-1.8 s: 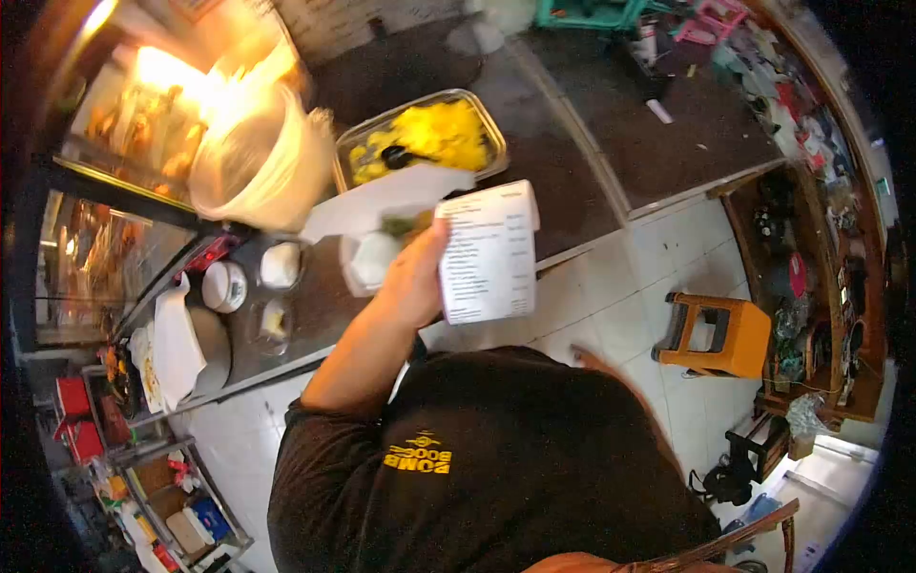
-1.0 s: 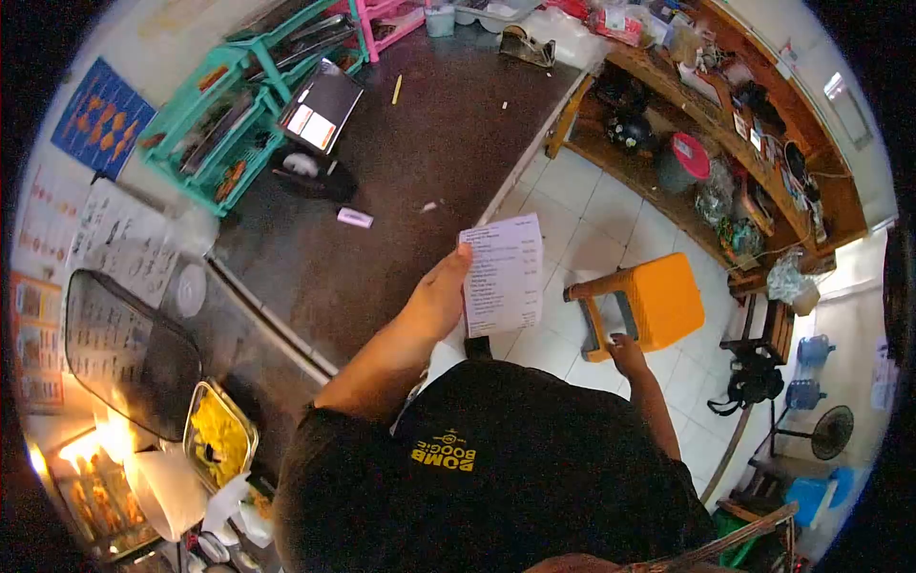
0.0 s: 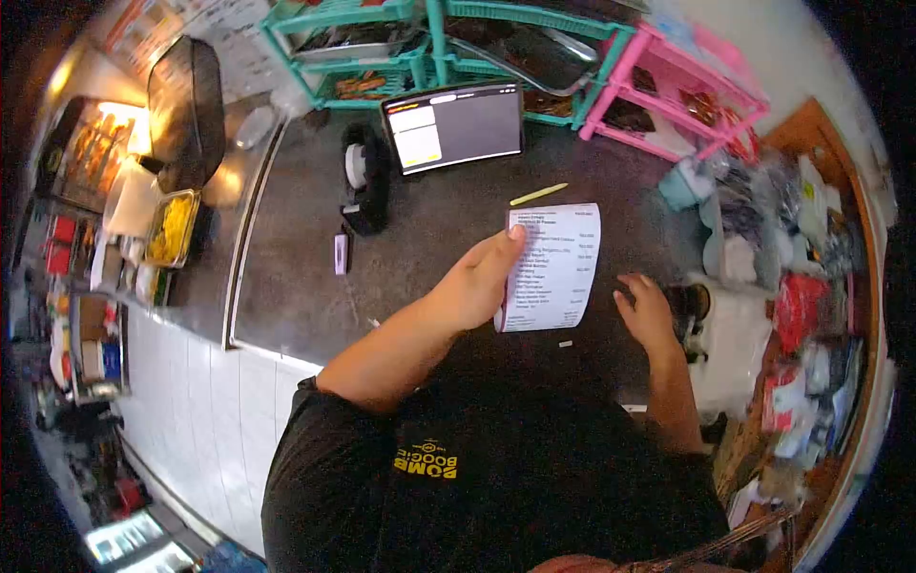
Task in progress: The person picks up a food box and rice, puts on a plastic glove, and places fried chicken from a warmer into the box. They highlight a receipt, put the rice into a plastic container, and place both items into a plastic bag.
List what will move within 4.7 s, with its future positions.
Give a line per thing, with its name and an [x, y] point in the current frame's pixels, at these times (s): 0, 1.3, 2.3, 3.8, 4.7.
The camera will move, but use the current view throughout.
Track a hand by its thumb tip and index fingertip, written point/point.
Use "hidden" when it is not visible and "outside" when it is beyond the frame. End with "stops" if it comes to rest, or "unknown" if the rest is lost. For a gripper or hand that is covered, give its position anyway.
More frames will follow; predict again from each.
white paper receipt: [551, 268] [481, 249] [461, 260] [217, 429] [144, 417]
dark plastic sachet: hidden hidden hidden [309, 353] [137, 284]
left hand: [515, 225]/[547, 247] [439, 228]/[464, 232] [421, 241]/[436, 244] [179, 423]/[203, 404] [134, 429]/[139, 415]
right hand: [618, 293]/[623, 277] [643, 77]/[647, 69] [636, 123]/[643, 116] [298, 355]/[298, 336] [140, 291]/[142, 291]

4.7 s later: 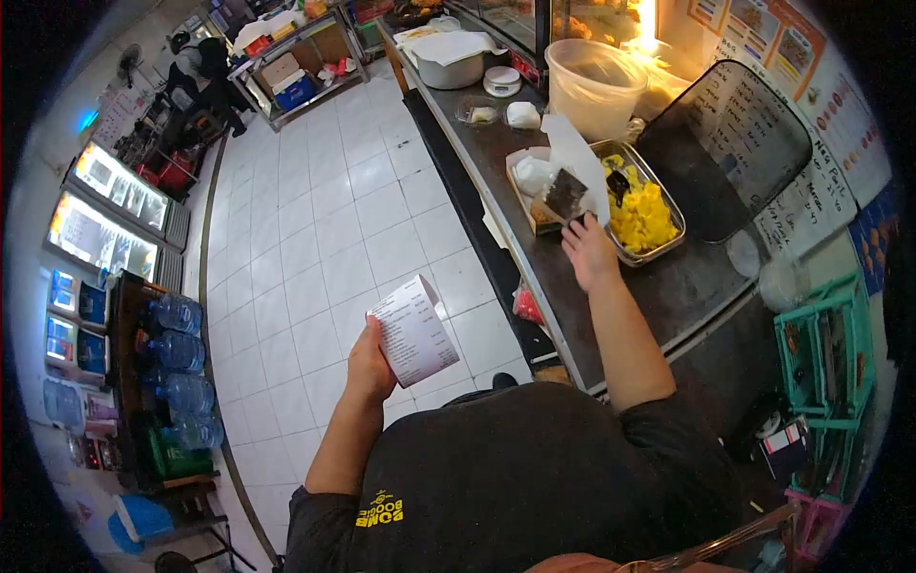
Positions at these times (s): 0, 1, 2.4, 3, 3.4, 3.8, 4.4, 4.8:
white paper receipt: [414, 331] [693, 347] [695, 408] stops
yellow pen: [754, 504] [754, 504] [776, 512] [708, 421] [709, 421] [709, 426] [705, 456] [732, 429]
left hand: [368, 315]/[399, 308] [729, 326]/[739, 315] [671, 423]/[700, 385] [673, 421]/[705, 384] unknown
right hand: [587, 218]/[578, 216] [647, 383]/[646, 382] [775, 513]/[767, 513] [694, 411]/[697, 409] [700, 411]/[701, 410] [692, 415]/[694, 415] [687, 451]/[691, 452] [715, 447]/[719, 433]

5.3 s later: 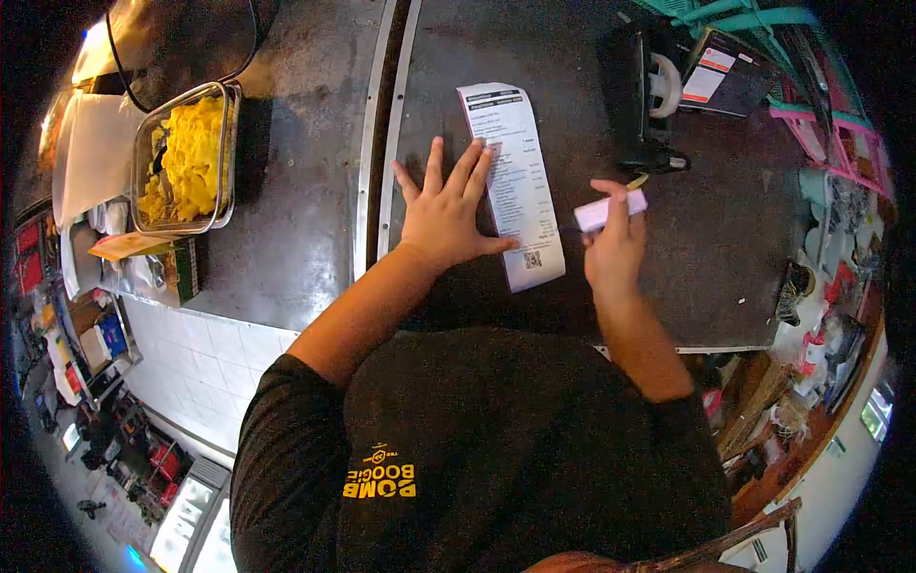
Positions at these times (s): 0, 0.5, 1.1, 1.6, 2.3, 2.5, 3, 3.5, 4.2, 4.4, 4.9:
white paper receipt: [515, 188] [515, 186] [514, 184] [514, 185] [514, 184] [511, 178] [513, 179] [512, 172] [510, 181] [518, 185] [509, 216]
lilac highlighter: [610, 211] [581, 217] [558, 237] [542, 246] [583, 217] [564, 207] [549, 214] [537, 198] [570, 190] [648, 236] [679, 213]
left hand: [508, 247]/[488, 150] [507, 245]/[488, 151] [506, 244]/[486, 151] [505, 240]/[486, 151] [506, 243]/[485, 149] [505, 235]/[484, 148] [499, 234]/[480, 148] [500, 234]/[477, 145] [503, 235]/[478, 145] [505, 231]/[482, 149] [270, 350]/[229, 294]
right hand: [616, 191]/[595, 188] [577, 210]/[570, 200] [538, 228]/[541, 219] [525, 233]/[531, 224] [560, 206]/[566, 197] [543, 198]/[545, 190] [522, 203]/[529, 195] [510, 190]/[517, 181] [543, 184]/[553, 171] [639, 231]/[656, 209] [457, 250]/[455, 212]

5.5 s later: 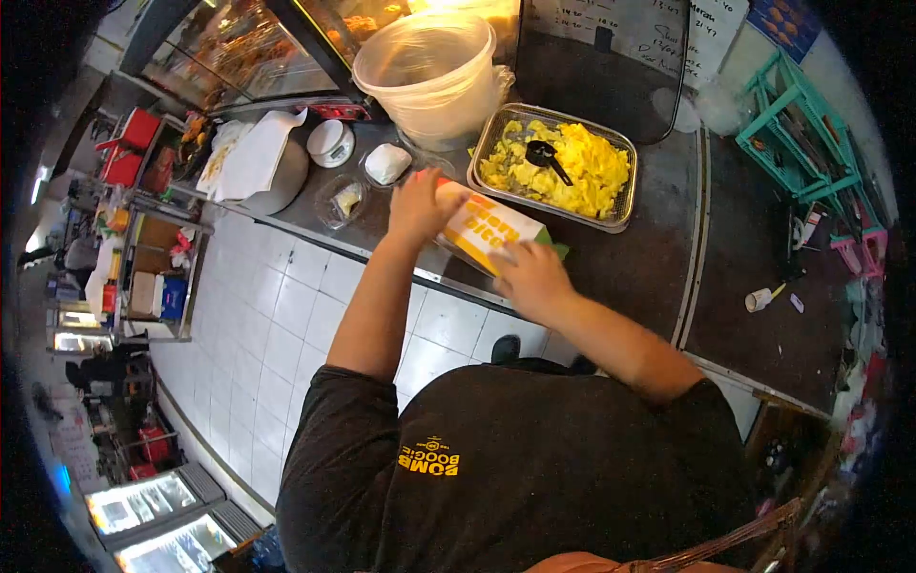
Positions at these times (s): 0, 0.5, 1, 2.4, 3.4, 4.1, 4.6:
white and orange printed food box: [488, 233] [515, 257] [534, 262] [535, 246] [687, 276] [714, 270] [717, 268]
left hand: [462, 198]/[438, 172] [488, 256]/[468, 245] [478, 217]/[458, 217] [514, 282]/[528, 248] [684, 310]/[696, 292] [717, 304]/[728, 287] [717, 303]/[731, 292]
right hand: [499, 284]/[497, 256] [548, 254]/[557, 266] [589, 224]/[578, 233] [554, 282]/[551, 254] [799, 266]/[811, 263] [799, 273]/[795, 272] [791, 292]/[788, 284]

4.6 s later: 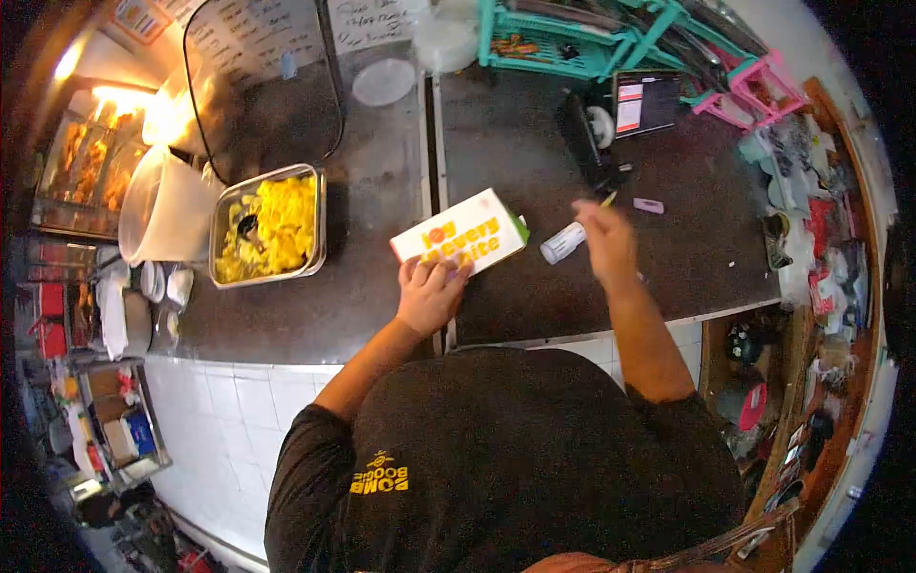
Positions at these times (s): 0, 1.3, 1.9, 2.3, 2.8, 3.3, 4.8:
clear plastic container half with grated cheese: [172, 327] [172, 327] [191, 281] [190, 293] [219, 311] [346, 309] [415, 327]
clear plastic container with wrapped rice: [179, 285] [179, 285] [179, 285] [175, 298] [199, 314] [331, 310] [399, 326]
left hand: [459, 286]/[469, 267] [168, 351]/[167, 361] [170, 296]/[159, 294] [163, 310]/[161, 300] [180, 326]/[194, 298] [295, 327]/[314, 296] [372, 340]/[392, 287]
right hand: [583, 218]/[576, 208] [235, 314]/[228, 299] [177, 263]/[195, 265] [188, 300]/[192, 291] [211, 334]/[218, 310] [629, 145]/[642, 150] [453, 287]/[475, 276]

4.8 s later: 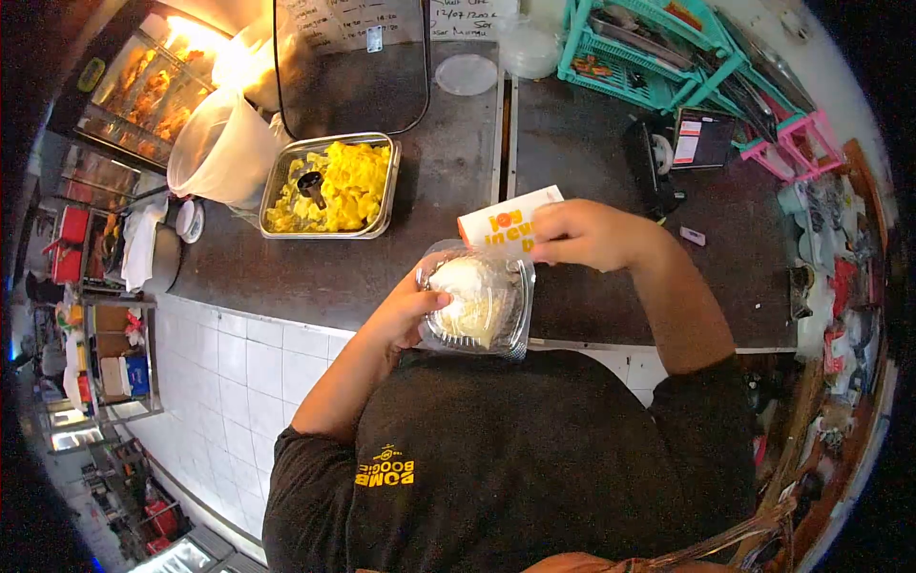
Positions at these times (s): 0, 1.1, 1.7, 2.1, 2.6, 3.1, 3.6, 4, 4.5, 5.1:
clear plastic container half with grated cheese: [477, 302] [463, 302] [453, 290] [435, 266] [432, 259] [425, 238] [420, 255] [406, 255] [513, 220] hidden
clear plastic container with wrapped rice: [471, 294] [454, 293] [449, 284] [432, 262] [431, 254] [418, 234] [411, 253] [397, 254] [511, 215] hidden
left hand: [451, 297]/[469, 257] [439, 305]/[443, 259] [426, 289]/[438, 255] [403, 269]/[416, 243] [398, 255]/[416, 241] [394, 245]/[402, 220] [390, 272]/[382, 242] [374, 277]/[367, 243] [498, 204]/[492, 190] [663, 255]/[670, 207]
right hand: [539, 260]/[557, 256] [520, 228]/[502, 230] [596, 172]/[592, 165] [666, 165]/[668, 180] [678, 206]/[677, 210] [578, 212]/[577, 218] [494, 240]/[515, 242] [484, 252]/[475, 240] [619, 303]/[609, 291] unknown

